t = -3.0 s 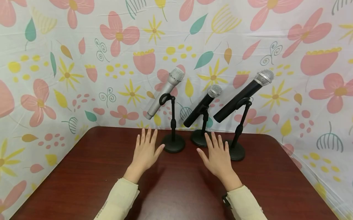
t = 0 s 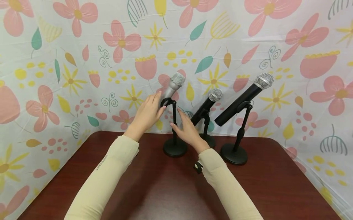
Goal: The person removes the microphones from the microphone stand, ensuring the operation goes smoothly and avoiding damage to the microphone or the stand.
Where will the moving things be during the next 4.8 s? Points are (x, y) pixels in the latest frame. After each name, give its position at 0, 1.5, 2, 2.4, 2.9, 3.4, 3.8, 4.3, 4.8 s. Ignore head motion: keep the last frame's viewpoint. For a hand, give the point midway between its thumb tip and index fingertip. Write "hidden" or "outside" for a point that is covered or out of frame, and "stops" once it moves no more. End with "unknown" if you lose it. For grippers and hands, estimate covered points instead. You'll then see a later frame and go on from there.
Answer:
black microphone stand with ring clip: (175, 128) (175, 128) (175, 127) (175, 128) (176, 131) (177, 136) stops
left hand: (169, 99) (174, 93) (174, 93) (175, 93) (175, 93) (174, 98) (173, 96) (171, 94) (169, 92)
right hand: (180, 116) (179, 126) (179, 128) (180, 128) (180, 133) (181, 138) stops

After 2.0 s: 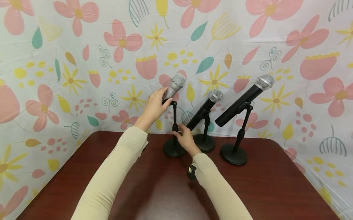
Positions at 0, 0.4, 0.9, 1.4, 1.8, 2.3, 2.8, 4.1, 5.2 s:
silver microphone: (167, 97) (167, 97) (167, 97) (166, 101) (164, 100) (163, 100) (162, 98) (160, 97) (156, 107)
black microphone stand with ring clip: (175, 128) (176, 128) (176, 131) (177, 136) (176, 137) (176, 136) (175, 135) (178, 134) (183, 131)
left hand: (175, 93) (176, 93) (176, 94) (175, 98) (174, 97) (172, 95) (170, 92) (169, 93) (163, 100)
right hand: (179, 128) (181, 128) (180, 133) (181, 138) (180, 139) (180, 138) (179, 137) (182, 137) (187, 133)

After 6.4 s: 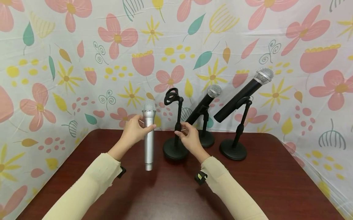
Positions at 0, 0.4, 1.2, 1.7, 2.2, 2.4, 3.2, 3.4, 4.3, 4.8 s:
silver microphone: (149, 136) (149, 146) (149, 163) (149, 173) (149, 181) stops
black microphone stand with ring clip: (178, 127) (178, 127) (177, 128) (176, 128) (176, 128) (175, 129) (172, 125) (170, 124) (163, 125) (162, 124)
left hand: (156, 124) (157, 134) (158, 150) (157, 160) (158, 169) (158, 170) (159, 168) stops
right hand: (182, 129) (181, 129) (181, 129) (180, 129) (179, 130) (179, 130) (176, 126) (174, 125) (167, 125) (166, 125)

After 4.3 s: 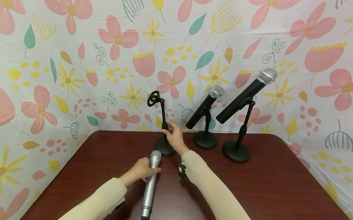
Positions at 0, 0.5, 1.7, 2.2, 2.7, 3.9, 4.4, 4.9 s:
left hand: (162, 171) (161, 170) (164, 92) (164, 94) (165, 96) (165, 99) (166, 100) (167, 111)

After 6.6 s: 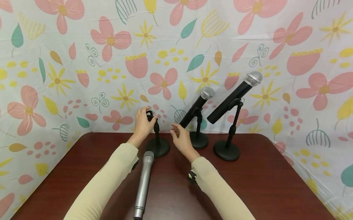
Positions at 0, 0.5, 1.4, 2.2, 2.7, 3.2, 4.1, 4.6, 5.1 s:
black microphone stand with ring clip: (157, 130) (156, 131) (159, 142) stops
black microphone with silver mesh head: (196, 108) (196, 108) (196, 108) (196, 108) (195, 109) (193, 110) (184, 109) (179, 111) (174, 113)
short black microphone stand with clamp clip: (199, 127) (199, 127) (198, 127) (199, 126) (199, 127) (196, 128) (188, 129) (185, 130) (183, 133)
left hand: (159, 111) (160, 111) (163, 116) (166, 118) (172, 116) (175, 115) (183, 110) (185, 107) (186, 108)
right hand: (176, 127) (194, 125) (203, 125) (204, 123) (204, 123) (202, 125) (193, 127) (189, 130) (188, 132)

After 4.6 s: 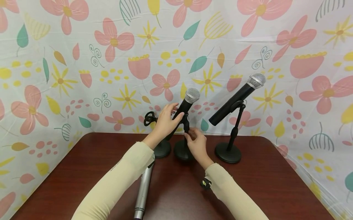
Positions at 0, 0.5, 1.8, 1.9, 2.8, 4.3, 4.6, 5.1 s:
black microphone with silver mesh head: (181, 112) (176, 114) (175, 116) (174, 115) (175, 114) (166, 108) (165, 120) (166, 137)
left hand: (187, 108) (188, 110) (186, 108) (186, 107) (185, 105) (174, 99) (172, 109) (171, 123)

